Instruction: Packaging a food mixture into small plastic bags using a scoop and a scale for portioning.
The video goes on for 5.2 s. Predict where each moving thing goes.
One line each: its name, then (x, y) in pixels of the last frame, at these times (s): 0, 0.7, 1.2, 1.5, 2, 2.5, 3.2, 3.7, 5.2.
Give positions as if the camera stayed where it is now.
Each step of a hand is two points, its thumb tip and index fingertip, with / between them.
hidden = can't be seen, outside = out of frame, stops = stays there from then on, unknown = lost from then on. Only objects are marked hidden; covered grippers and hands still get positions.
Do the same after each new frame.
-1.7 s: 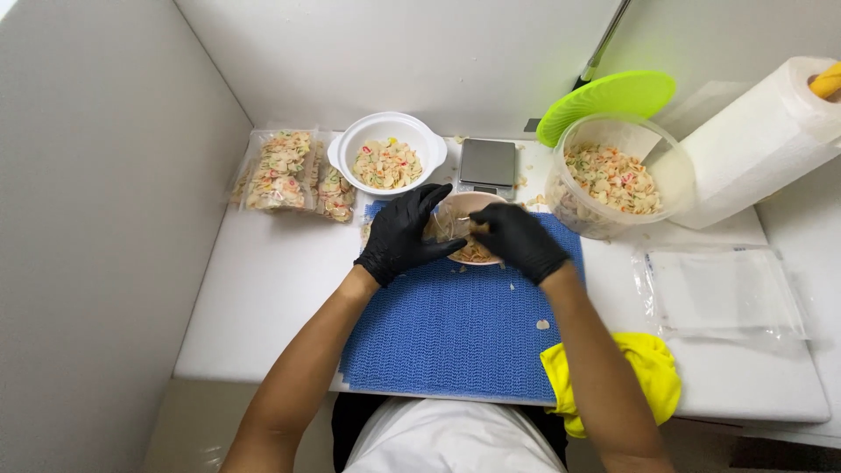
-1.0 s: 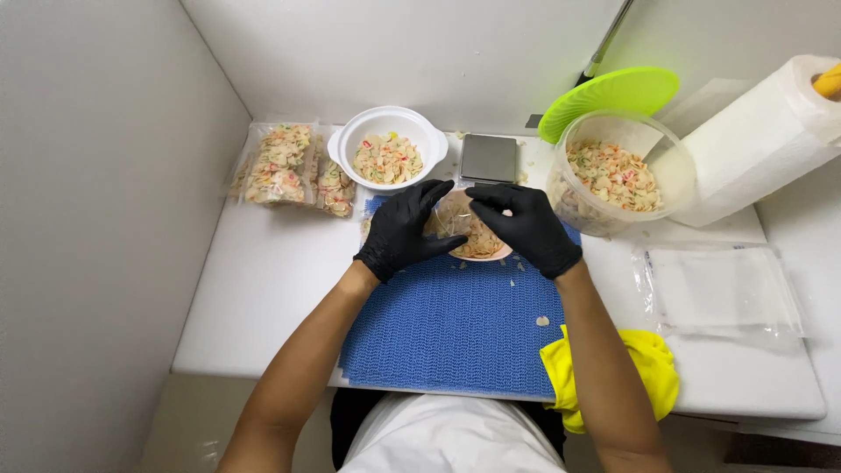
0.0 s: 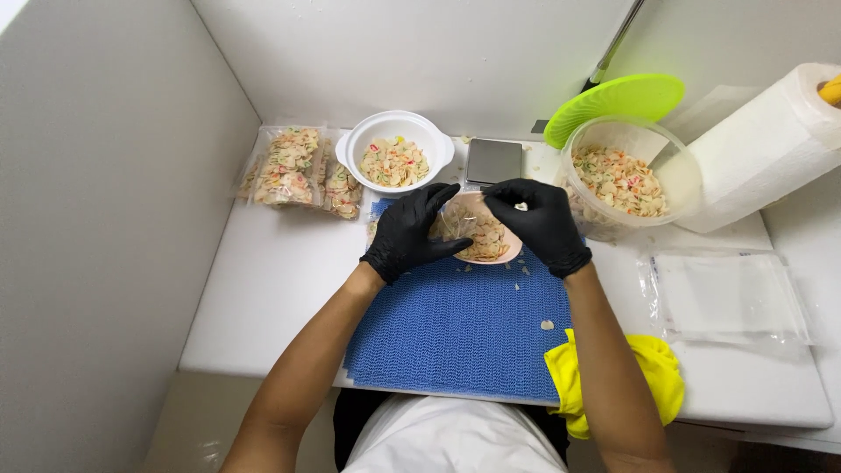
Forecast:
small metal spoon: (480, 201) (475, 218) (476, 220) (474, 220) (482, 219) (487, 214) (476, 220) (470, 226) (483, 215)
right hand: (485, 201)/(487, 190) (485, 222)/(481, 217) (483, 243)/(480, 222) (485, 226)/(479, 222) (485, 231)/(480, 219) (495, 215)/(488, 205) (487, 228)/(481, 218) (467, 250)/(464, 232) (485, 219)/(485, 210)

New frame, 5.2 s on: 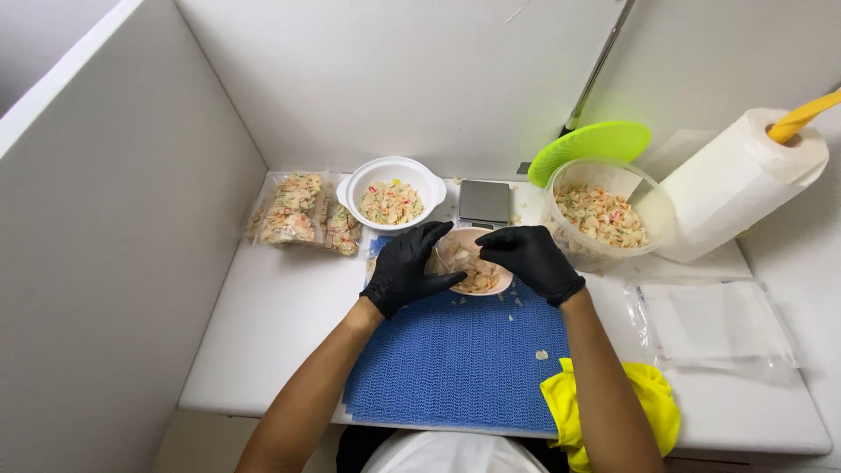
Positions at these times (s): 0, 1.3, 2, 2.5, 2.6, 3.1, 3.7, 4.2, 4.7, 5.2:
small metal spoon: (476, 248) (468, 258) (469, 267) (485, 243) (476, 243) (466, 265) (472, 243) (466, 257) (478, 233) (467, 259)
right hand: (478, 252)/(477, 244) (466, 272)/(467, 266) (472, 283)/(473, 275) (482, 244)/(487, 235) (476, 244)/(477, 232) (465, 276)/(464, 271) (475, 241)/(475, 235) (470, 268)/(468, 265) (480, 234)/(481, 227) (469, 272)/(468, 267)

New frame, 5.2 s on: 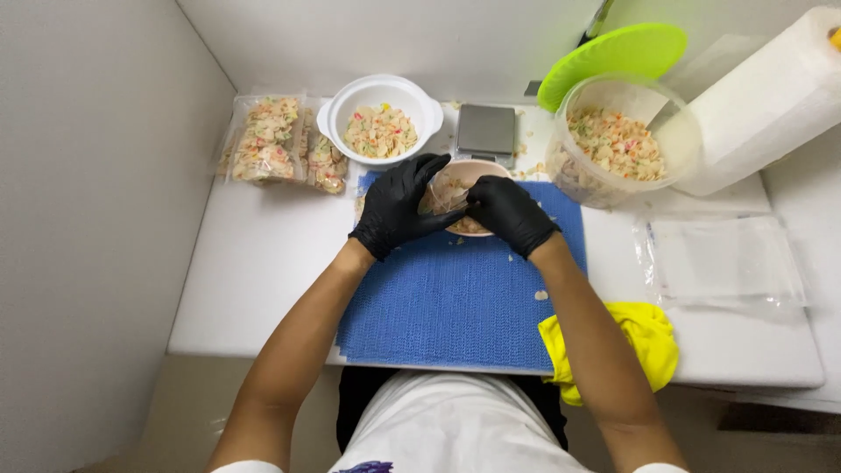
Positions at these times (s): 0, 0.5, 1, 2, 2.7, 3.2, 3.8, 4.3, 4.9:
small metal spoon: (464, 196) (469, 174) (467, 192) (475, 184) (465, 197) (471, 192) (464, 176) (463, 199) (471, 178)
right hand: (465, 210)/(465, 205) (473, 175)/(473, 164) (477, 205)/(470, 191) (476, 185)/(474, 175) (470, 207)/(465, 202) (471, 209)/(469, 185) (469, 173)/(467, 161) (465, 210)/(464, 207) (474, 179)/(467, 168)

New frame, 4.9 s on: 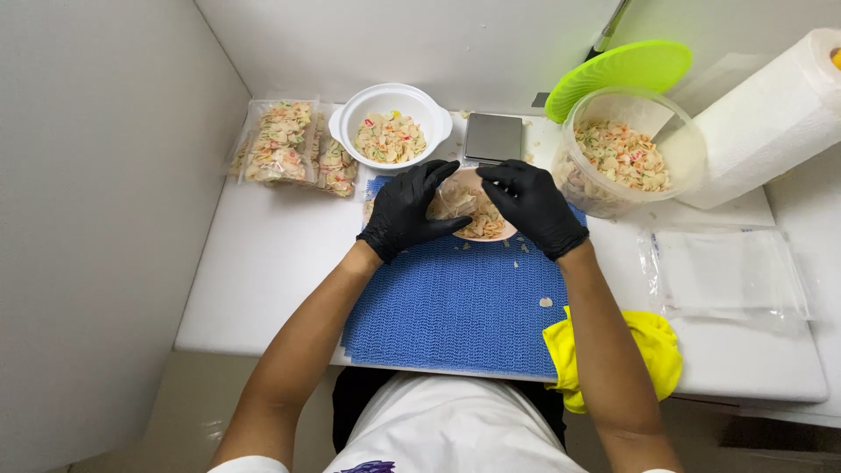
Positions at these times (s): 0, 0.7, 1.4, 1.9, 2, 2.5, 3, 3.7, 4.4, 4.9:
small metal spoon: (480, 183) (484, 176) (474, 201) (475, 193) (470, 197) (484, 187) (474, 200) (485, 186) (477, 177) (473, 206)
left hand: (469, 218)/(459, 162) (470, 217)/(458, 163) (468, 219)/(459, 164) (468, 220)/(458, 165) (469, 224)/(460, 167) (459, 233)/(457, 159) (466, 218)/(460, 160) stops
right hand: (483, 184)/(476, 173) (481, 181)/(485, 170) (480, 208)/(477, 200) (476, 200)/(474, 192) (464, 224)/(471, 212) (484, 184)/(486, 176) (464, 226)/(468, 214) (488, 189)/(486, 181) (477, 178)/(477, 167) (479, 212)/(472, 209)

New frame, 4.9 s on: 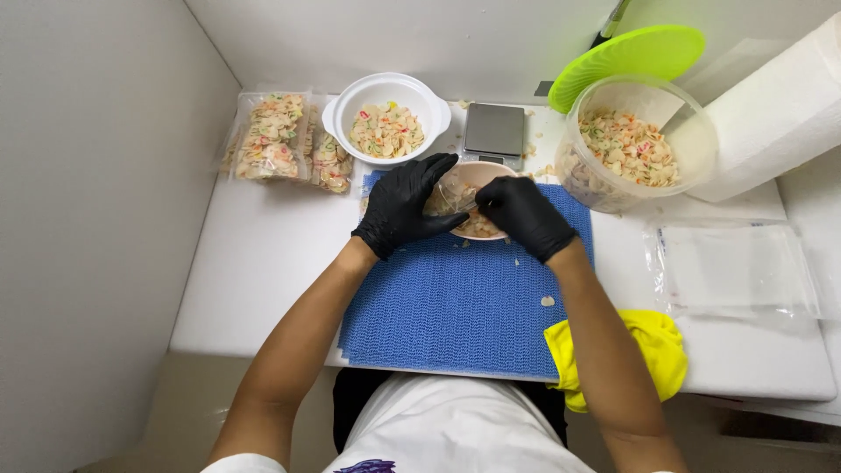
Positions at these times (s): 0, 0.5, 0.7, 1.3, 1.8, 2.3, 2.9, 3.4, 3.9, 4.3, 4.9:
small clear plastic bag: (438, 196) (438, 195) (438, 197) (439, 196) (439, 197) (371, 185) (433, 202) stops
small metal spoon: (473, 202) (474, 203) (472, 204) (474, 202) (482, 173) (472, 192) (467, 194) (476, 192) (475, 176) (466, 191) (468, 192)
left hand: (467, 213)/(458, 157) (467, 214)/(459, 156) (467, 214)/(459, 156) (468, 214)/(460, 158) (465, 215)/(458, 158) (365, 176)/(351, 113) (465, 215)/(457, 159) stops
right hand: (479, 209)/(472, 206) (465, 228)/(468, 209) (469, 217)/(468, 211) (458, 235)/(470, 219) (478, 172)/(483, 159) (472, 196)/(466, 184) (461, 218)/(460, 194) (483, 198)/(478, 191) (474, 174)/(477, 166) (467, 212)/(468, 202) (470, 210)/(465, 194)

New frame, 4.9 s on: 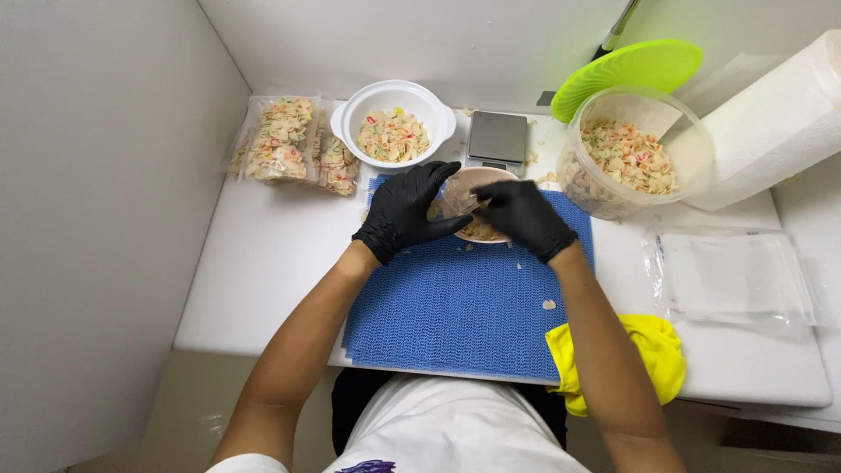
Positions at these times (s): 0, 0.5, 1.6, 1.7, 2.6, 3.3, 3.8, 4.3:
small metal spoon: (472, 196) (482, 176) (485, 187) (477, 201) (471, 211) (476, 206) (481, 172) (473, 200)
right hand: (473, 213)/(469, 198) (486, 176)/(488, 168) (485, 196)/(484, 180) (478, 225)/(474, 207) (478, 227)/(473, 218) (473, 231)/(469, 209) (480, 173)/(486, 162) (467, 226)/(467, 219)

